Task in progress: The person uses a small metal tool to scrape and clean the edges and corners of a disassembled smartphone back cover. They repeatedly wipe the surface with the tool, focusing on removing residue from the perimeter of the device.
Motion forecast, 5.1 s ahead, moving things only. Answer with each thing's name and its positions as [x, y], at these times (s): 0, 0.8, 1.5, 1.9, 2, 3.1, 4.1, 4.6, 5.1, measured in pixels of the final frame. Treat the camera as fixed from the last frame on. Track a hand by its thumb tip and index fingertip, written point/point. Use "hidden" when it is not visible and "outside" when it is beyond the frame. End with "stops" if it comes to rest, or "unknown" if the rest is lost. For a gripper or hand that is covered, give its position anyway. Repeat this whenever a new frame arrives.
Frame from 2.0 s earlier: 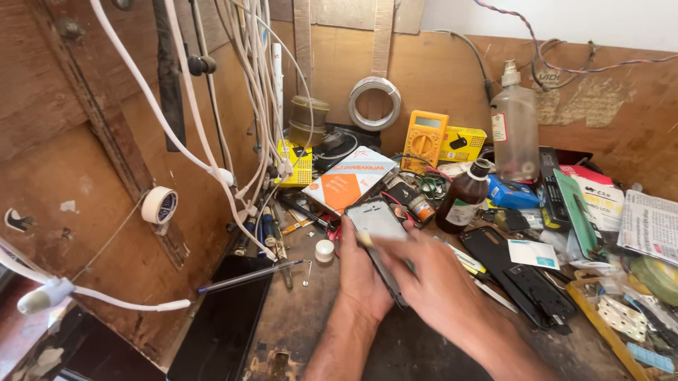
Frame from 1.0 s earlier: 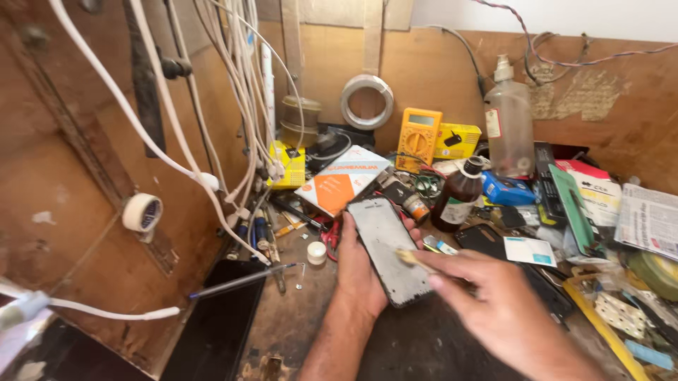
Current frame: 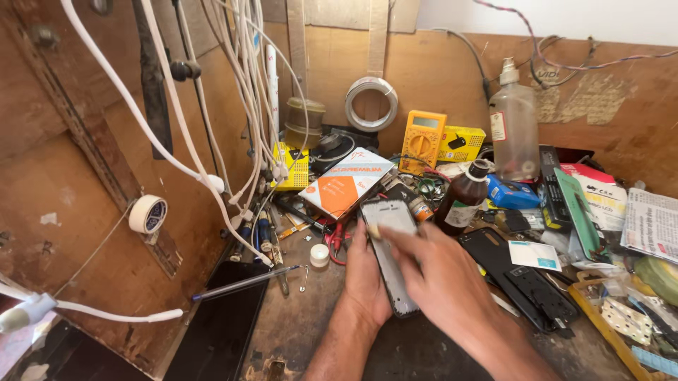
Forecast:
grey smartphone frame: [393, 256] [390, 263] [394, 262] [393, 259] [396, 264] [400, 256] [405, 256] [383, 237] [372, 221]
green and white toothbrush: [396, 252] [370, 208] [383, 204] [385, 203] [383, 210] [447, 208] [441, 206] [457, 267] [428, 309]
left hand: [359, 220]/[403, 215] [366, 222]/[406, 224] [364, 221]/[406, 218] [366, 217]/[411, 220] [365, 219]/[396, 221] [359, 213]/[413, 220] [359, 215]/[410, 218] [336, 209]/[386, 199] [324, 203]/[381, 190]
right hand: [403, 255]/[385, 230] [386, 226]/[374, 207] [391, 225]/[375, 205] [398, 232]/[383, 210] [400, 225]/[386, 205] [443, 217]/[438, 197] [434, 217]/[428, 205] [440, 260]/[434, 238] [431, 297]/[416, 266]

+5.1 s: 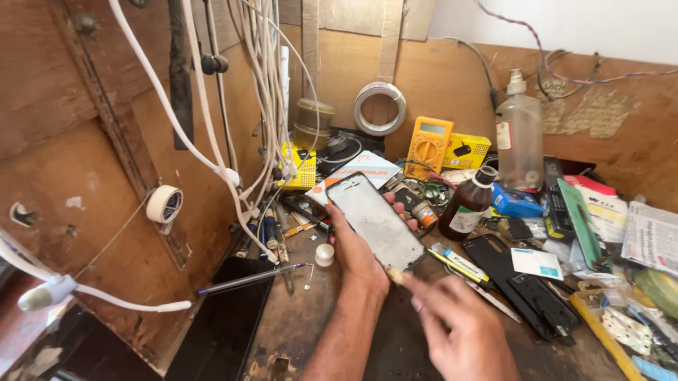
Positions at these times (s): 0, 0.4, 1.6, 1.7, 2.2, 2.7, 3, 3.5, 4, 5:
grey smartphone frame: [375, 223] [378, 227] [382, 236] [386, 235] [383, 232] [383, 235] [385, 237] [380, 237] [398, 245] [399, 252]
green and white toothbrush: [429, 312] [451, 287] [464, 288] [505, 309] [475, 267] [469, 270] [468, 271] [475, 314] [455, 279] [408, 224]
left hand: [329, 204]/[385, 194] [328, 207]/[386, 196] [333, 209]/[388, 201] [334, 207]/[394, 200] [333, 206]/[390, 198] [332, 208]/[389, 201] [335, 209]/[386, 202] [329, 209]/[379, 200] [350, 210]/[398, 206] [373, 214]/[412, 210]
right hand: [432, 300]/[418, 269] [440, 280]/[431, 256] [449, 280]/[446, 266] [483, 302]/[482, 289] [449, 264]/[459, 257] [443, 270]/[447, 275] [464, 264]/[460, 238] [465, 310]/[446, 283] [441, 277]/[434, 245] [408, 224]/[398, 203]

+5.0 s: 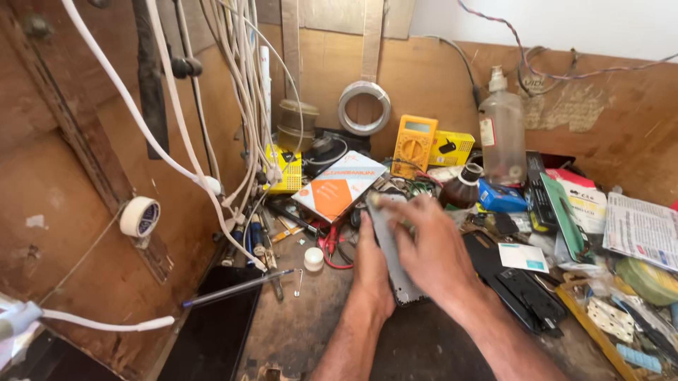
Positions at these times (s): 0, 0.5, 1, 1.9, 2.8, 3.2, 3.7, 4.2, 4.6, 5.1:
grey smartphone frame: [392, 252] [392, 240] [383, 241] [373, 238] [382, 244] [384, 246] stops
green and white toothbrush: [400, 224] [429, 321] [451, 325] [439, 321] [523, 308] [524, 313] [526, 319] stops
metal tweezers: hidden hidden hidden [488, 299] [488, 299] [495, 292] [468, 281] [474, 288] [476, 287] [470, 298]
left hand: [364, 215]/[403, 209] [349, 211]/[400, 207] [336, 214]/[389, 202] [327, 215]/[378, 202] [387, 219]/[388, 213] [391, 233]/[392, 215] [394, 232]/[394, 218] [398, 233]/[399, 219] [398, 231]/[399, 220] [392, 232]/[394, 219]
right hand: [400, 224]/[389, 203] [430, 323]/[408, 294] [432, 312]/[415, 281] [429, 307]/[414, 277] [478, 284]/[482, 273] [469, 281]/[478, 279] [461, 275]/[453, 270] [460, 266]/[448, 254] [467, 247]/[451, 263] [459, 270]/[443, 260]

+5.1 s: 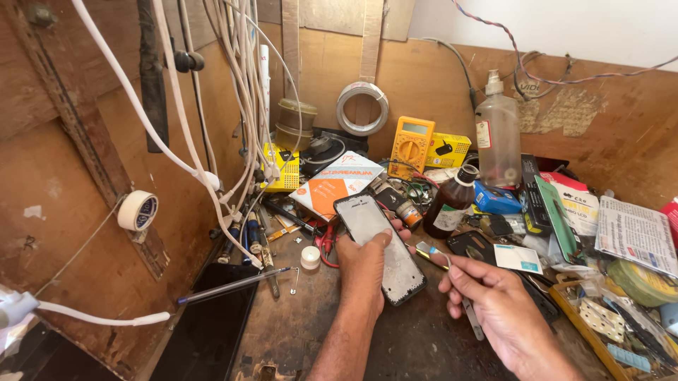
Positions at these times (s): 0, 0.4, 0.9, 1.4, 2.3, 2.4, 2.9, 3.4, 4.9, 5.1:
metal tweezers: [465, 298] [443, 277] [437, 272] [431, 274] [427, 267] [426, 267] [422, 259] [414, 245] [428, 258] [427, 259]
left hand: [388, 232]/[390, 219] [383, 231]/[385, 217] [377, 227]/[379, 217] [375, 229]/[376, 216] [382, 231]/[387, 219] [383, 232]/[387, 220] [387, 234]/[390, 222] [389, 237]/[390, 224] [389, 230]/[397, 223] [383, 230]/[388, 219]
right hand: [454, 271]/[438, 262] [441, 280]/[439, 265] [441, 279]/[442, 264] [435, 282]/[436, 268] [427, 270]/[429, 260] [427, 270]/[428, 261] [421, 263]/[422, 252] [413, 247]/[415, 236] [428, 252]/[426, 245] [425, 261]/[425, 253]

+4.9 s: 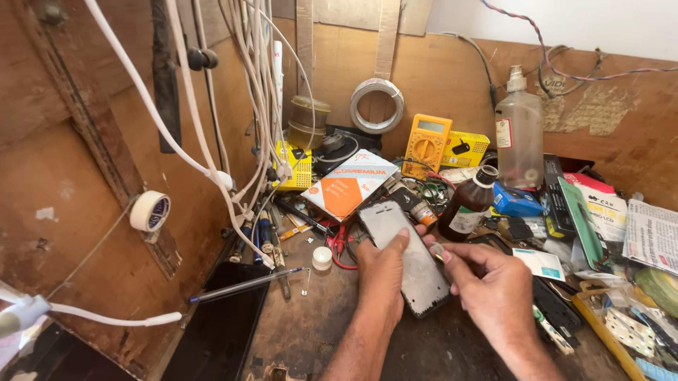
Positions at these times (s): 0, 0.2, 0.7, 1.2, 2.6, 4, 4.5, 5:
metal tweezers: [448, 265] [447, 266] [446, 271] [453, 281] [442, 245] [460, 292] [450, 272] [444, 263]
right hand: [445, 257]/[442, 249] [442, 265]/[441, 257] [443, 272]/[444, 262] [444, 280]/[442, 267] [434, 246]/[433, 236] [453, 292]/[451, 280] [440, 274]/[440, 263] [437, 265]/[433, 254]

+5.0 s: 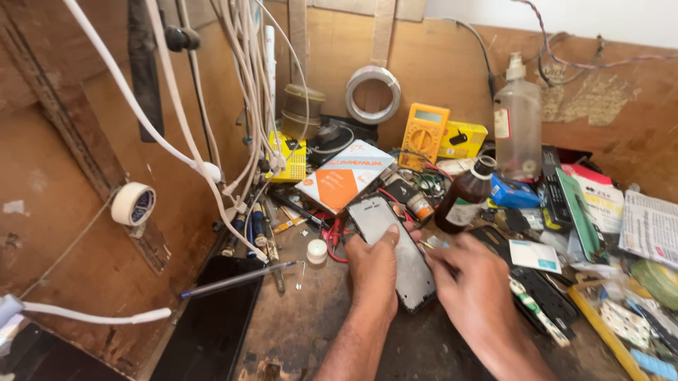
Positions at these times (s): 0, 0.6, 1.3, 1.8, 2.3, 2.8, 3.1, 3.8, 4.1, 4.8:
grey smartphone frame: [396, 252] [405, 256] [409, 259] [412, 259] [414, 262] [412, 273] [408, 283] [406, 286] [408, 289] [406, 295]
metal tweezers: [438, 256] [427, 222] [428, 212] [429, 210] [433, 212] [446, 226] [459, 240] [442, 234] [434, 231] [430, 236]
left hand: [395, 229]/[397, 215] [405, 231]/[404, 223] [412, 233]/[413, 222] [414, 234]/[413, 226] [410, 228]/[406, 225] [408, 228]/[410, 226] [422, 240]/[423, 236] [422, 244]/[413, 234] [425, 253]/[422, 241] [426, 254]/[427, 242]
right hand: [431, 258]/[427, 247] [420, 222]/[419, 212] [420, 207]/[417, 196] [420, 207]/[419, 196] [425, 210]/[425, 201] [435, 226]/[435, 216] [456, 239]/[452, 230] [436, 235]/[434, 226] [429, 232]/[427, 222] [423, 237]/[420, 228]

